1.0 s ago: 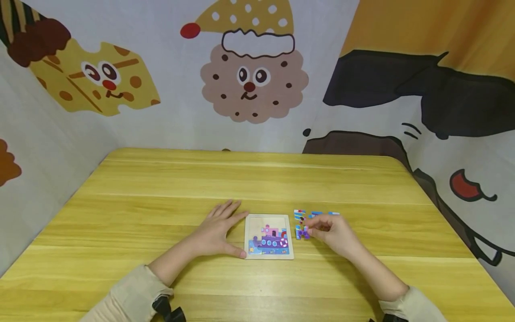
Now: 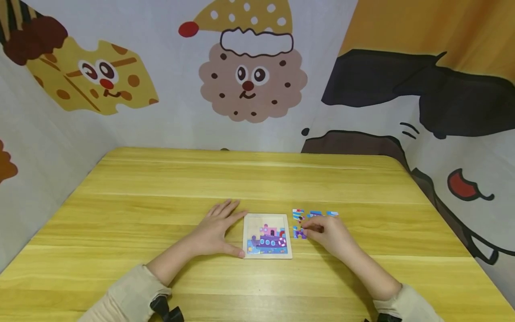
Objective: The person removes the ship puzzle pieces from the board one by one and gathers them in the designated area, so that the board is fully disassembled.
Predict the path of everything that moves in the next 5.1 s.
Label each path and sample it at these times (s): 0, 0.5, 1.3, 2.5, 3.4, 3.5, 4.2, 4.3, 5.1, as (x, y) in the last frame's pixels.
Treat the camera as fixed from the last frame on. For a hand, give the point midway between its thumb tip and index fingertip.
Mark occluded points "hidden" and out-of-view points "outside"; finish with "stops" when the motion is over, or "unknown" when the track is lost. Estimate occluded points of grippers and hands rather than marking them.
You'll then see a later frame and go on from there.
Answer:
puzzle piece with pink cabin: (268, 233) (268, 233) (268, 233) (267, 232) (267, 231) (266, 231) (266, 231) (267, 231) (287, 226)
right hand: (305, 232) (305, 231) (281, 231) (268, 234) (267, 235) (267, 235) (267, 232) (267, 232) (289, 225)

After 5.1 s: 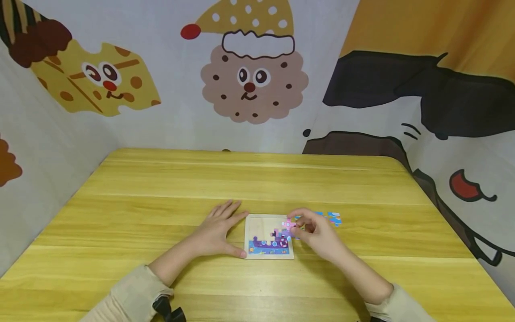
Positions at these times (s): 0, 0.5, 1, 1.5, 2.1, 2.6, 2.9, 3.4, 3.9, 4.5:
puzzle piece with pink cabin: (289, 227) (307, 228) (323, 230) (323, 233) stops
right hand: (290, 226) (310, 226) (325, 229) (325, 230) (322, 232) (323, 229) (323, 226) (308, 230) (290, 235) (284, 238)

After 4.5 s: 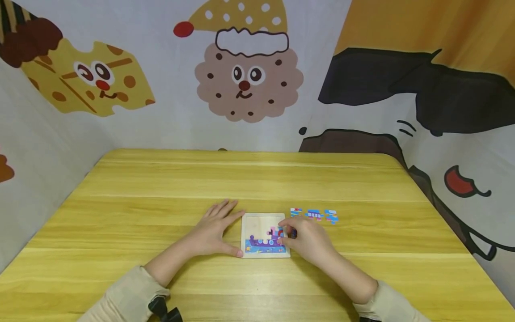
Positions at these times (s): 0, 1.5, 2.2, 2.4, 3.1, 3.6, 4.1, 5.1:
puzzle piece with pink and red stern: (277, 232) (276, 231) (276, 232) (275, 231) (286, 229) (305, 226) (323, 228) (338, 232)
right hand: (281, 237) (281, 238) (281, 239) (281, 237) (292, 228) (312, 226) (332, 228) (343, 229)

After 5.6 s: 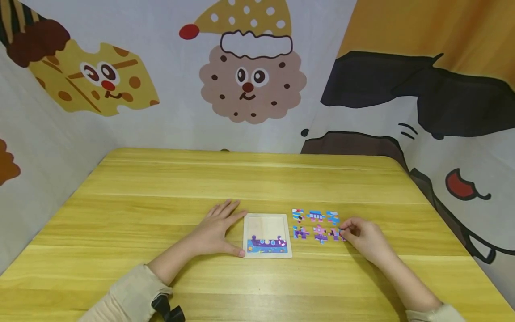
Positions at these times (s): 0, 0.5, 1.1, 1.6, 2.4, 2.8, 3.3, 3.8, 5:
right hand: (343, 233) (344, 231) (332, 226) (303, 231) (265, 241) (256, 246) stops

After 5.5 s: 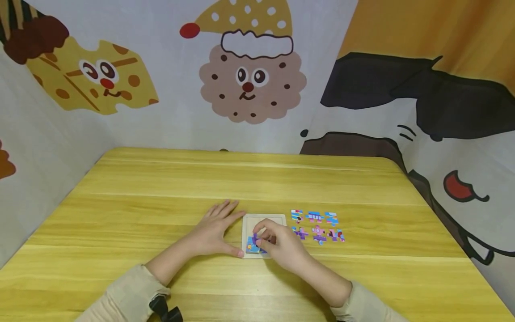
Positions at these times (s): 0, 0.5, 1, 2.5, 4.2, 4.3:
blue corner puzzle piece with orange fish: (253, 244) (262, 244) (281, 245) (302, 255) (302, 259) (302, 259)
right hand: (256, 240) (264, 241) (283, 243) (303, 252) (284, 243) (281, 243)

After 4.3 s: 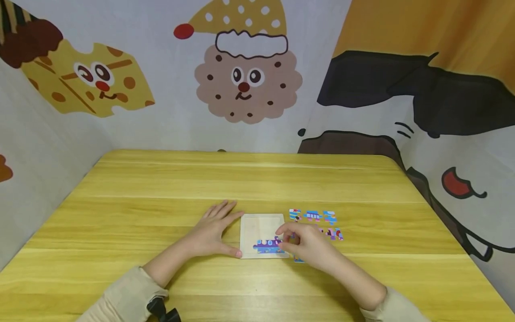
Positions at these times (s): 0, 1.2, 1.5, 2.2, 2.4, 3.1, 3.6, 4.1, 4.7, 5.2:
puzzle piece with portholes and waves: (264, 247) (263, 246) (263, 246) (264, 246) (264, 246) (263, 246) (267, 241) (274, 237) (292, 238) (306, 241)
right hand: (279, 243) (269, 250) (269, 250) (269, 250) (269, 250) (269, 250) (273, 242) (280, 237) (298, 238) (313, 242)

